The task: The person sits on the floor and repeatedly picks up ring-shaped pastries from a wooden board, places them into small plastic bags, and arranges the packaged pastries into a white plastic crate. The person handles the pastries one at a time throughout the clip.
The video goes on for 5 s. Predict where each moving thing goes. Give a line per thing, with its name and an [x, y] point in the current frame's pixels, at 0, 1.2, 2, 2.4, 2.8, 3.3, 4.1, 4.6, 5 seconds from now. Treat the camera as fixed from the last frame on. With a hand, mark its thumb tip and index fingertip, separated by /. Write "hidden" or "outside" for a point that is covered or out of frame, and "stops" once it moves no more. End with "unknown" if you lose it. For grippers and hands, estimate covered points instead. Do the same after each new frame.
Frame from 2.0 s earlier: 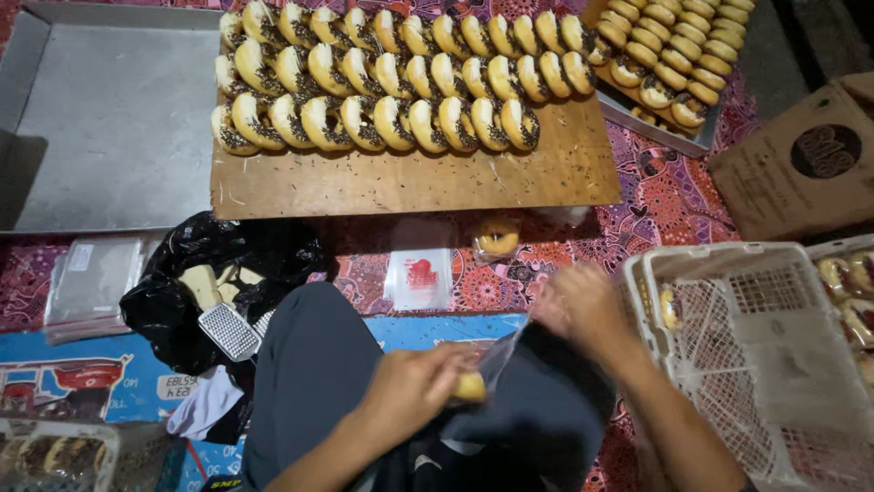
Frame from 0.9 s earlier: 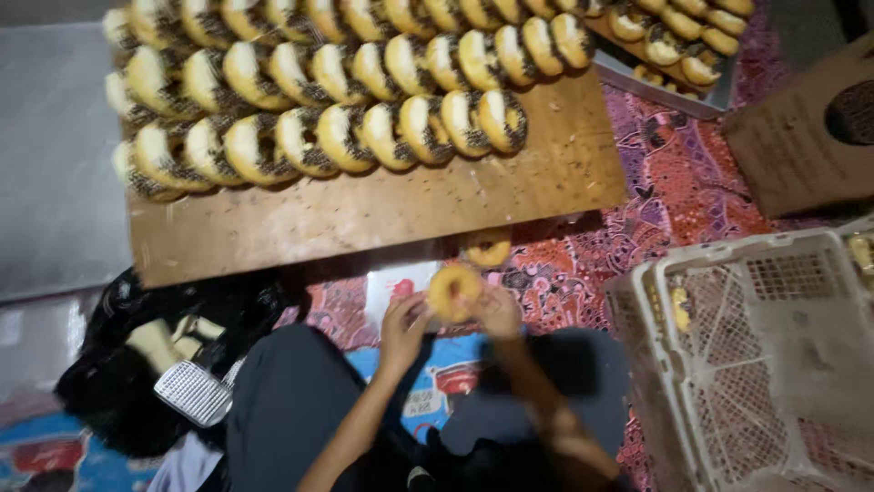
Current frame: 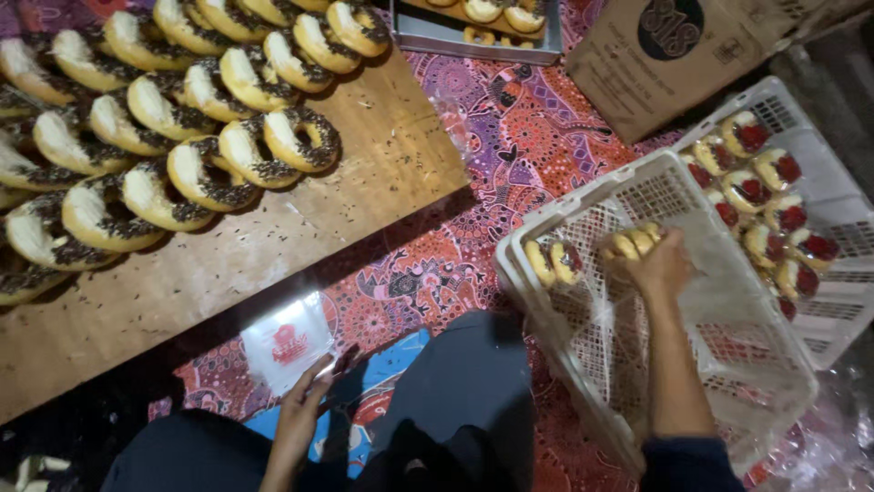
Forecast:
bagged ring pastry: [628, 246] hidden hidden hidden hidden hidden hidden [586, 245] [586, 245]
bagged ring pastry: [650, 238] hidden hidden hidden hidden hidden hidden [601, 234] [601, 234]
ring pastry with chocolate sprinkles: [302, 139] [302, 139] [302, 139] [302, 139] [302, 139] [302, 139] [302, 139] [302, 139] [370, 149]
clear plastic bag with red logo: [288, 343] [270, 368] [351, 336] [372, 338] [375, 342] [376, 342] [364, 335] [192, 405] [168, 412]
left hand: [326, 378]/[330, 358] [224, 459]/[168, 446] outside outside outside outside outside [179, 381]/[207, 363] [150, 408]/[178, 388]
right hand: [605, 259]/[656, 232] [266, 348]/[266, 348] [353, 327]/[345, 328] [367, 325]/[360, 326] [366, 332]/[359, 335] [371, 336]/[364, 339] [372, 333]/[362, 330] [310, 204]/[334, 180] [371, 193]/[400, 101]

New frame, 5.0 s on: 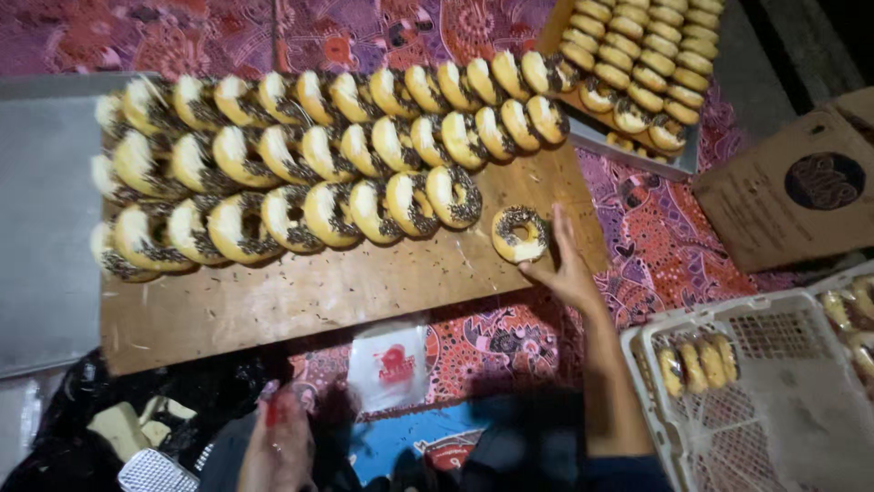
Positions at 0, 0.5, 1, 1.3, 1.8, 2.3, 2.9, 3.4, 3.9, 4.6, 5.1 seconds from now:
ring pastry with chocolate sprinkles: [520, 234] [483, 382] [392, 390] [422, 456] outside outside [399, 378] [460, 345] stops
ring pastry with chocolate sprinkles: [453, 197] [453, 197] [453, 197] [453, 197] [453, 197] [453, 197] [453, 197] [453, 197] [452, 207] [486, 325] [514, 424]
clear plastic bag with red logo: [283, 410] [374, 352] [391, 374] [419, 444] outside outside [400, 377] [460, 345] stops
clear plastic bag with red logo: [389, 365] [389, 365] [389, 365] [389, 365] [389, 365] [389, 365] [389, 365] [392, 395] [312, 385] [344, 350] [364, 366]
left hand: [267, 400]/[292, 389] [348, 342]/[381, 325] [399, 387]/[414, 373] [397, 422]/[380, 397] outside outside [356, 471]/[330, 431] [381, 401]/[359, 358] [286, 379]/[312, 362] [312, 353]/[344, 330] [325, 377]/[377, 352]
right hand: [511, 272]/[560, 202] [479, 399]/[573, 329] [407, 454]/[482, 364] [430, 453]/[423, 437] outside/[460, 491] [372, 470]/[357, 470] [395, 390]/[385, 363] [365, 383]/[360, 366] [437, 237]/[504, 195] [470, 350]/[571, 280] [499, 469]/[605, 385]

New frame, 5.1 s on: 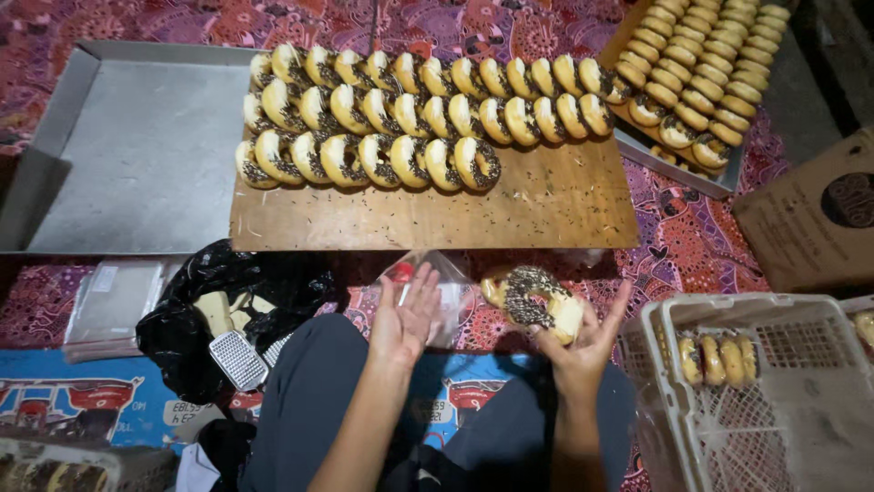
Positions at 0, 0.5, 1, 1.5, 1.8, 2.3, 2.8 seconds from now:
ring pastry with chocolate sprinkles: [544, 303] [473, 333] [462, 317] [474, 438] [399, 392] [313, 338] [474, 295]
clear plastic bag with red logo: [412, 283] [452, 299] [460, 313] [472, 435] [395, 390] [308, 339] [472, 293]
left hand: [385, 276]/[426, 269] [456, 299]/[457, 285] [449, 309]/[449, 294] [467, 401]/[478, 402] [455, 453]/[476, 443] [300, 390]/[300, 389] [396, 373]/[386, 345]
right hand: [527, 338]/[620, 284] [470, 363]/[546, 285] [512, 354]/[528, 317] [495, 388]/[487, 362] [482, 441]/[470, 393] [373, 359]/[371, 360] [476, 314]/[483, 306]

